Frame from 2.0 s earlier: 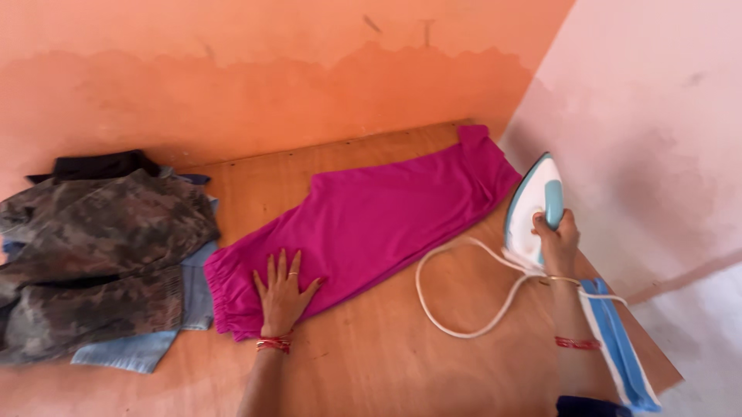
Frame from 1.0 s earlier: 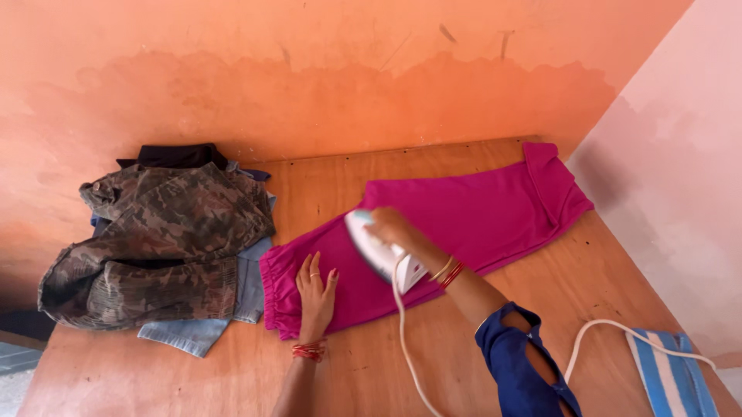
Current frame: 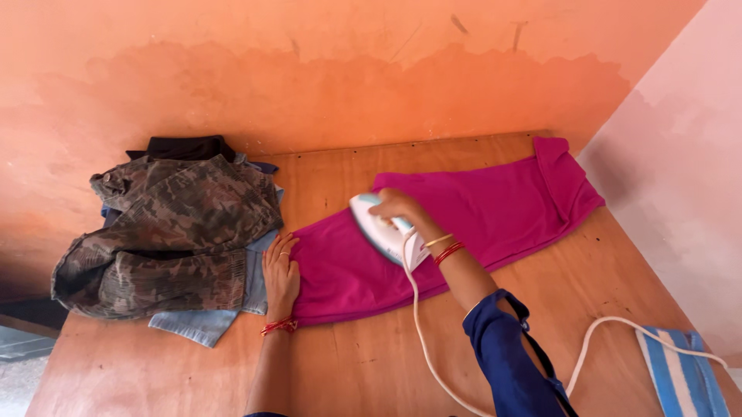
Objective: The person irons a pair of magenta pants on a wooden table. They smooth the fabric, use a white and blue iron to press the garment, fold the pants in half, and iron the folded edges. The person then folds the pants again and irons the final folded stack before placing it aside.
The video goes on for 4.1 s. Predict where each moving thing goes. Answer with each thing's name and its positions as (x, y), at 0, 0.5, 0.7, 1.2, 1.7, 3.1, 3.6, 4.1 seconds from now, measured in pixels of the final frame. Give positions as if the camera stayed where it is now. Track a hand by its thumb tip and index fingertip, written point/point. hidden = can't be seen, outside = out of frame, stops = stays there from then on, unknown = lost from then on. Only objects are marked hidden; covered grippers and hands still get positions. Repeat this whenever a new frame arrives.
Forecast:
white and blue iron: (388, 231) (392, 266) (461, 241) (457, 249) (495, 203) (432, 269) (523, 207) (458, 250)
left hand: (291, 261)/(296, 240) (293, 255)/(293, 237) (296, 256)/(295, 237) (395, 251)/(380, 229) (386, 247)/(371, 227) (362, 240)/(350, 225) (367, 246)/(350, 226) (368, 249)/(351, 230)
right hand: (370, 212)/(381, 217) (373, 251)/(381, 251) (449, 219)/(454, 221) (443, 233)/(448, 230) (487, 185)/(492, 186) (413, 262)/(416, 252) (519, 190)/(523, 190) (446, 241)/(449, 236)

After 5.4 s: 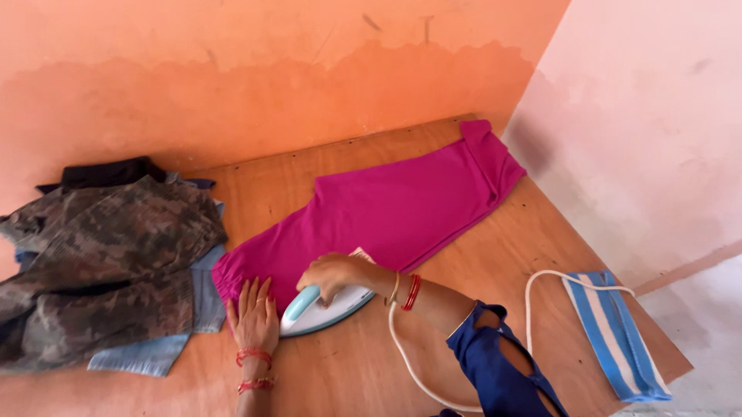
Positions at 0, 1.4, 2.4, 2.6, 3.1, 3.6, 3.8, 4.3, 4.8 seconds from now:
white and blue iron: (329, 301) (358, 280) (323, 250) (323, 237) (436, 205) (390, 247) (368, 286) (404, 291) (492, 279)
left hand: (271, 299)/(265, 279) (279, 301)/(268, 276) (298, 301)/(261, 275) (299, 302)/(259, 277) (295, 300)/(250, 278) (256, 293)/(216, 294) (253, 284)/(221, 292) (265, 287)/(225, 274) (262, 296)/(239, 255)
right hand: (328, 307)/(312, 297) (355, 275)/(354, 267) (311, 243)/(313, 234) (311, 229)/(313, 219) (429, 192)/(433, 182) (383, 238)/(385, 232) (357, 284)/(361, 273) (393, 284)/(400, 274) (485, 264)/(496, 263)

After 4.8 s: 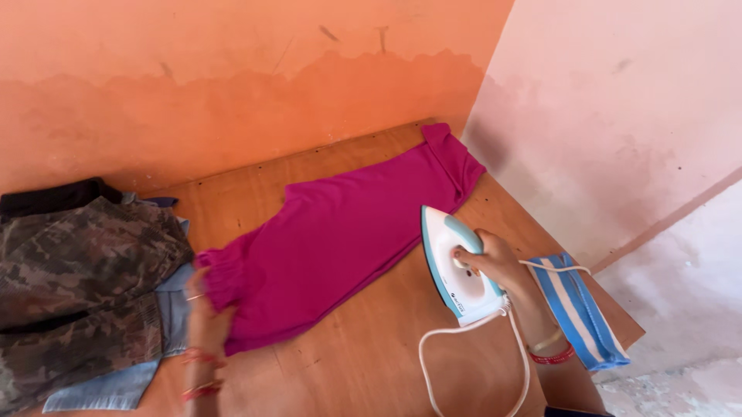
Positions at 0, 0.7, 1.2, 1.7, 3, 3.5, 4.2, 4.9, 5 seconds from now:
white and blue iron: (460, 266) (487, 246) (493, 169) (505, 155) (527, 163) (536, 166) (533, 169) (517, 171) (515, 173)
magenta pants: (345, 232) (272, 253) (273, 249) (276, 232) (282, 243) (278, 244) (280, 241) (255, 261) (255, 261)
left hand: (234, 308)/(206, 267) (146, 301)/(103, 296) (398, 196)/(379, 183) (400, 174)/(399, 153) (433, 161)/(429, 150) (432, 150)/(435, 132) (468, 168)/(471, 165) (427, 167)/(431, 165) (394, 169)/(399, 167)
right hand: (453, 253)/(463, 251) (490, 233)/(491, 232) (499, 162)/(504, 165) (507, 151)/(514, 154) (527, 161)/(535, 162) (535, 163)/(543, 166) (533, 166)/(541, 168) (518, 168)/(525, 170) (515, 168)/(522, 171)

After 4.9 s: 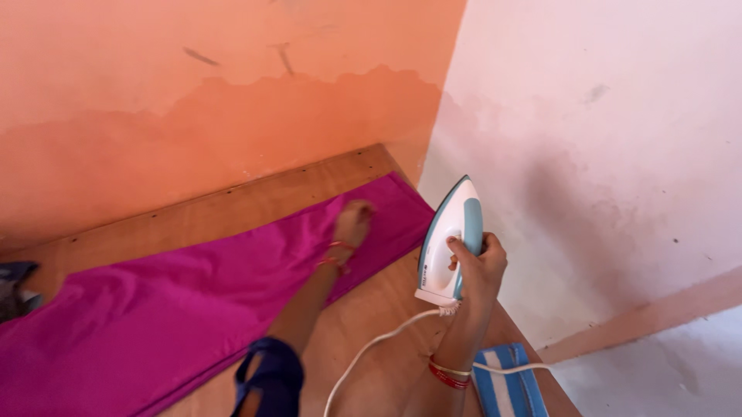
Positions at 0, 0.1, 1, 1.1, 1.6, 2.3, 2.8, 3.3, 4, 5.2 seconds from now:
white and blue iron: (451, 243) (449, 245) (303, 263) (281, 280) (285, 271) (369, 243) (334, 247) (379, 242) (293, 242) (408, 223)
left hand: (365, 215)/(371, 212) (323, 220)/(330, 217) (249, 267)/(249, 245) (212, 278)/(219, 255) (172, 317)/(158, 300) (205, 312)/(201, 285) (232, 308)/(208, 282) (220, 309)/(211, 288) (197, 312)/(204, 309) (205, 311)/(209, 304)
right hand: (452, 239)/(463, 241) (448, 239)/(459, 241) (287, 250)/(297, 238) (261, 267)/(270, 260) (276, 249)/(283, 248) (355, 223)/(364, 220) (325, 227)/(331, 222) (369, 222)/(376, 221) (282, 223)/(287, 224) (408, 206)/(411, 199)

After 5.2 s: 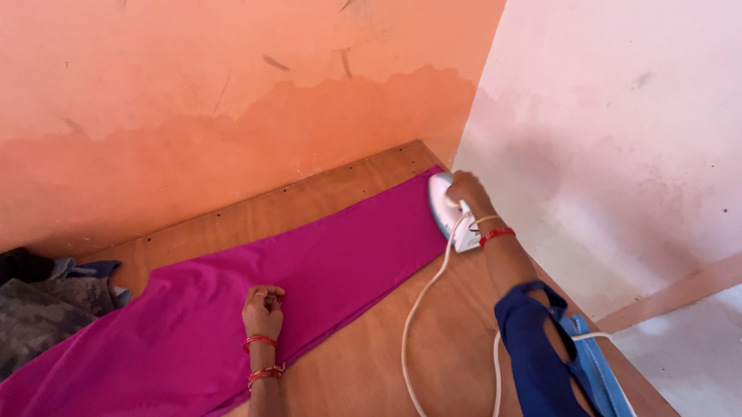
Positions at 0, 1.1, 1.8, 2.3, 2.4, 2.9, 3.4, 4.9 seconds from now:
white and blue iron: (454, 212) (461, 202) (479, 250) (341, 310) (316, 320) (287, 262) (334, 315) (510, 301)
left hand: (275, 300)/(279, 294) (311, 296)/(312, 273) (319, 317)/(302, 283) (247, 380)/(228, 350) (248, 381)/(230, 352) (253, 390)/(235, 353) (256, 394)/(233, 352) (264, 406)/(250, 364)
right hand: (455, 196)/(456, 190) (451, 194)/(462, 180) (467, 245)/(476, 229) (332, 310)/(329, 284) (306, 321)/(297, 295) (273, 260)/(278, 244) (325, 314)/(325, 291) (519, 306)/(527, 297)

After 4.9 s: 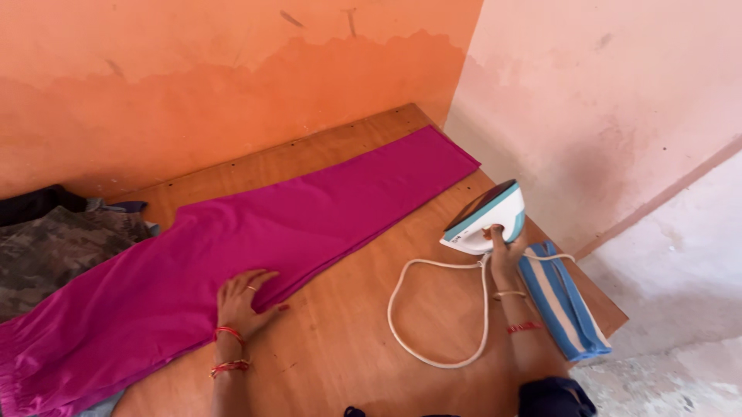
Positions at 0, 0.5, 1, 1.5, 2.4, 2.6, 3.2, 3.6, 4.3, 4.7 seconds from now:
magenta pants: (240, 261) (240, 261) (245, 246) (304, 221) (341, 124) (323, 163) (330, 175) stops
left hand: (287, 304)/(273, 273) (280, 280)/(278, 275) (262, 283)/(265, 269) (121, 327)/(123, 301) (184, 192)/(185, 179) (204, 238)/(212, 216) (189, 212)/(188, 203) (216, 191)/(210, 174) (289, 216)/(282, 193) (287, 227)/(283, 206)
right hand: (494, 223)/(501, 218) (382, 250)/(379, 222) (376, 191)/(368, 180) (448, 125)/(448, 119) (463, 95)/(461, 88) (435, 137)/(435, 131) (446, 140)/(451, 127) (455, 147)/(460, 148) (329, 163)/(330, 149) (285, 198)/(275, 178)

